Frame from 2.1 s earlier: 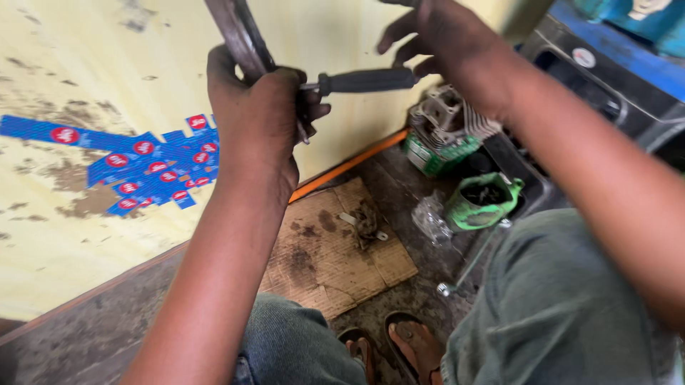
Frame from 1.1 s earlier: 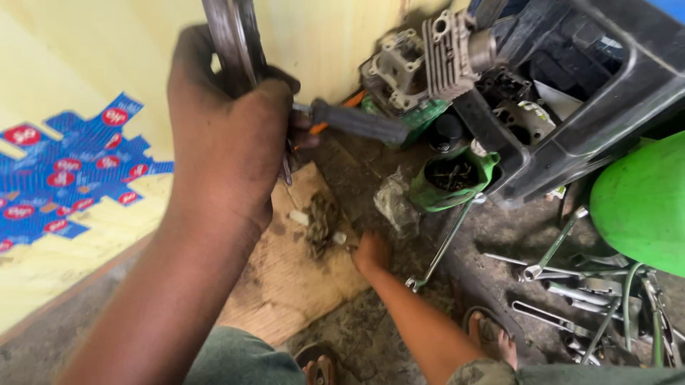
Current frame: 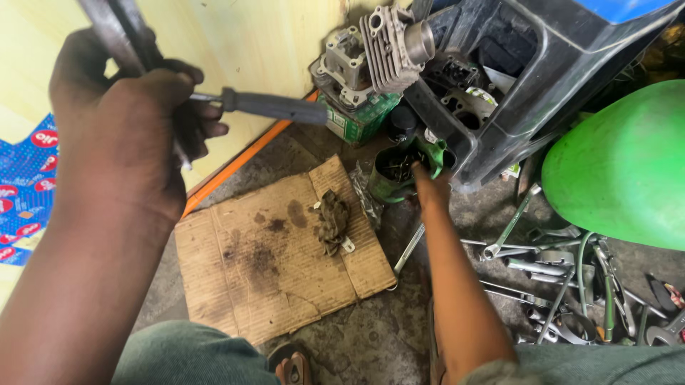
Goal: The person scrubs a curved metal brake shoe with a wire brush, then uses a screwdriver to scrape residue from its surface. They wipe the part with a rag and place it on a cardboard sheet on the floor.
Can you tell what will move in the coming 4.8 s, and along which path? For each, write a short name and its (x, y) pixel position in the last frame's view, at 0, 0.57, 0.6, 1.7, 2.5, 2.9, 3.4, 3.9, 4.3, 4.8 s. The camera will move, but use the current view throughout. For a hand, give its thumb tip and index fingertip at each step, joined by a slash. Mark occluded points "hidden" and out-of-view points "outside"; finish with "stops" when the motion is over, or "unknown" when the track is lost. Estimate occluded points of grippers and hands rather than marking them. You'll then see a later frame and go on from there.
curved metal brake shoe: (134, 53) (175, 71) (179, 73) (250, 65) (267, 73) (276, 74) (281, 83) (266, 79) (292, 62) (400, 145)
gray-handled screwdriver: (262, 105) (287, 117) (291, 120) (332, 125) (345, 138) (349, 140) (350, 145) (345, 141) (392, 132) (409, 187)
cut-open green plastic container: (405, 171) (472, 218) (484, 219) (664, 323) (681, 332) stops
stained cardboard sheet: (280, 251) (280, 251) (280, 251) (280, 251) (280, 251) (280, 251) (280, 251) (306, 253) (365, 241) (365, 241)
left hand: (178, 88)/(146, 51) (205, 97)/(185, 59) (211, 97)/(191, 60) (268, 92)/(257, 50) (288, 102)/(276, 64) (295, 108)/(282, 70) (302, 117)/(291, 76) (291, 118)/(277, 80) (326, 104)/(313, 56) (386, 180)/(389, 150)
right hand: (416, 166)/(436, 169) (506, 225)/(525, 217) (517, 228)/(542, 222) (680, 350)/(647, 326) (473, 232)/(524, 243) (464, 244)/(509, 234) (501, 259)/(507, 266) (370, 242)/(389, 237) (449, 234)/(474, 230) (428, 174)/(406, 182)

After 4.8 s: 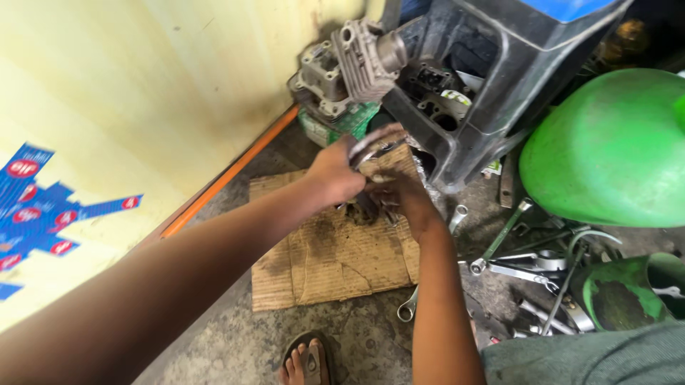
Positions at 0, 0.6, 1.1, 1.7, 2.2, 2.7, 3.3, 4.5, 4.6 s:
curved metal brake shoe: (369, 144) (328, 109) (344, 77) (347, 70) (345, 69) (350, 68) (355, 54) (362, 83) (366, 92)
gray-handled screwdriver: (380, 182) (386, 118) (395, 127) (381, 134) (379, 138) (375, 145) (350, 158) (397, 121) (398, 125)
left hand: (359, 177)/(360, 149) (325, 100)/(341, 108) (331, 72)/(347, 79) (335, 63)/(344, 67) (334, 62)/(347, 68) (337, 61)/(345, 61) (342, 51)/(348, 63) (354, 79)/(362, 88) (358, 82)/(363, 85)
right hand: (399, 170)/(380, 179) (372, 118)/(381, 113) (396, 129)/(399, 129) (381, 136)/(388, 140) (380, 137)/(388, 144) (378, 137)/(386, 148) (357, 143)/(347, 167) (387, 126)/(401, 120) (388, 129)/(401, 126)

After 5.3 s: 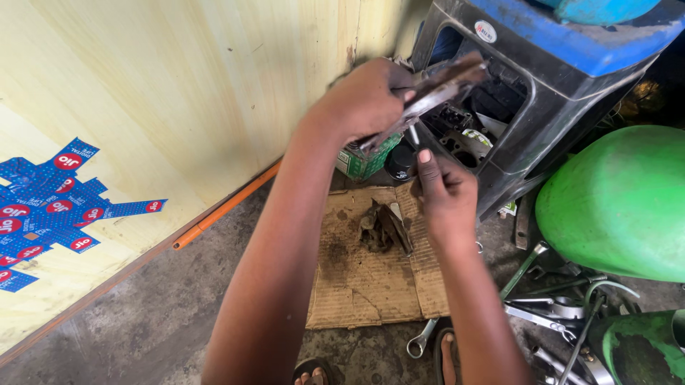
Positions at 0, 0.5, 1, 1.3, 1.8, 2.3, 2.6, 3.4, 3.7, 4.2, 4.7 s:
curved metal brake shoe: (423, 102) (413, 98) (408, 94) (416, 107) (415, 98) (416, 111) (411, 121) (404, 113) (395, 125) (397, 141) (403, 122)
gray-handled screwdriver: (423, 158) (417, 148) (421, 146) (425, 144) (463, 149) (454, 149) (450, 152) (431, 146) (452, 140) (448, 145) (460, 153)
left hand: (395, 112)/(412, 111) (394, 100)/(414, 99) (396, 88)/(399, 97) (414, 94)/(409, 97) (397, 90)/(410, 112) (399, 95)/(406, 115) (390, 98)/(408, 111) (396, 97)/(404, 120) (385, 109)/(398, 102) (390, 132)/(406, 125) (379, 132)/(407, 108)
right hand: (422, 156)/(413, 176) (427, 152)/(416, 180) (421, 155)/(422, 152) (423, 157)/(430, 146) (472, 143)/(467, 150) (463, 147)/(456, 148) (459, 150)/(456, 154) (435, 153)/(438, 149) (450, 146)/(462, 133) (443, 151)/(456, 131) (472, 156)/(466, 151)

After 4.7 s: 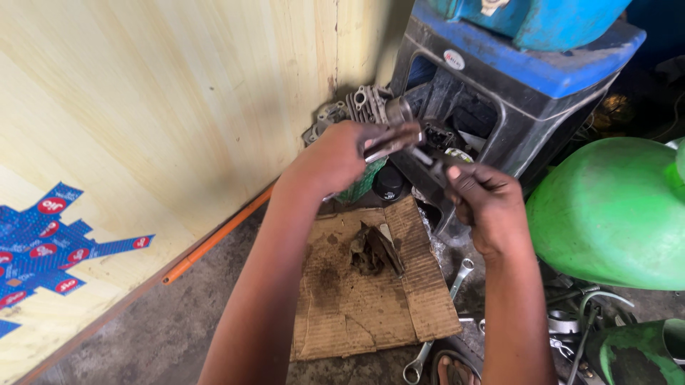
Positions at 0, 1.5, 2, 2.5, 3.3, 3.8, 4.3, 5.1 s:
curved metal brake shoe: (385, 144) (401, 140) (404, 148) (437, 170) (418, 153) (407, 149) (399, 146) (398, 145)
gray-handled screwdriver: (441, 171) (438, 178) (443, 181) (472, 180) (482, 158) (459, 160) (439, 183) (417, 194)
left hand: (362, 154)/(389, 131) (363, 160)/(393, 135) (378, 148)/(386, 146) (427, 162)/(456, 136) (402, 118)/(440, 144) (402, 124)/(432, 127) (393, 119)/(425, 121) (413, 142)/(413, 147)
right hand: (451, 174)/(447, 168) (431, 176)/(443, 174) (434, 186)/(452, 168) (460, 175)/(447, 193) (494, 148)/(464, 169) (461, 164)/(445, 173) (441, 187)/(437, 180) (425, 190)/(409, 211)

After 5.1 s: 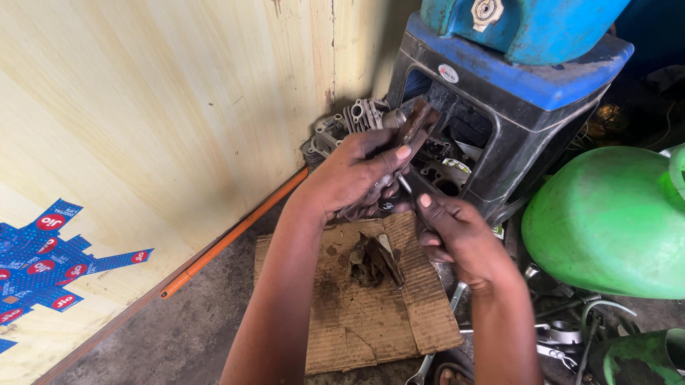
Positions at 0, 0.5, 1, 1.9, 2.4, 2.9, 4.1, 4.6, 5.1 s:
curved metal brake shoe: (396, 155) (380, 148) (389, 157) (402, 164) (389, 145) (393, 158) (387, 159) stops
gray-handled screwdriver: (415, 203) (431, 192) (431, 192) (419, 206) (413, 205) (403, 204) (391, 209) (418, 189) (411, 199)
left hand: (411, 152)/(411, 156) (375, 125)/(407, 111) (395, 138)/(411, 130) (417, 165)/(411, 158) (396, 132)/(405, 119) (401, 164)/(386, 165) (403, 162)/(395, 151) (398, 144)/(398, 148) (396, 141)/(399, 130)
right hand: (423, 199)/(407, 220) (440, 184)/(413, 207) (420, 200)/(439, 188) (412, 206)/(423, 233) (423, 188)/(403, 225) (396, 207)/(399, 230) (376, 213)/(401, 218) (408, 191)/(410, 213) (400, 200)/(407, 213)

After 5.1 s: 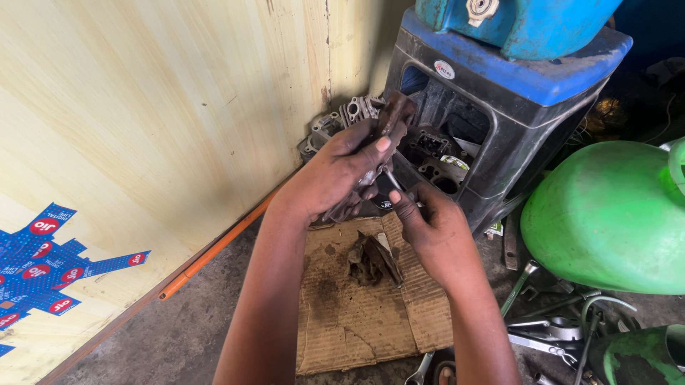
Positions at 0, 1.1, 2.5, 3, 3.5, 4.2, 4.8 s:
curved metal brake shoe: (377, 152) (372, 147) (366, 147) (331, 144) (358, 161) (364, 166) (363, 166)
gray-handled screwdriver: (405, 196) (396, 215) (404, 215) (408, 197) (409, 183) (412, 184) (419, 188)
left hand: (386, 138)/(390, 127) (380, 129)/(396, 113) (342, 110)/(407, 109) (344, 123)/(345, 112) (396, 160)/(394, 154) (396, 153)/(397, 155) (385, 138)/(381, 144)
right hand: (393, 197)/(402, 210) (406, 185)/(380, 220) (411, 183)/(389, 217) (411, 183)/(395, 218) (408, 184)/(398, 213) (405, 186)/(392, 205) (404, 188)/(414, 208)

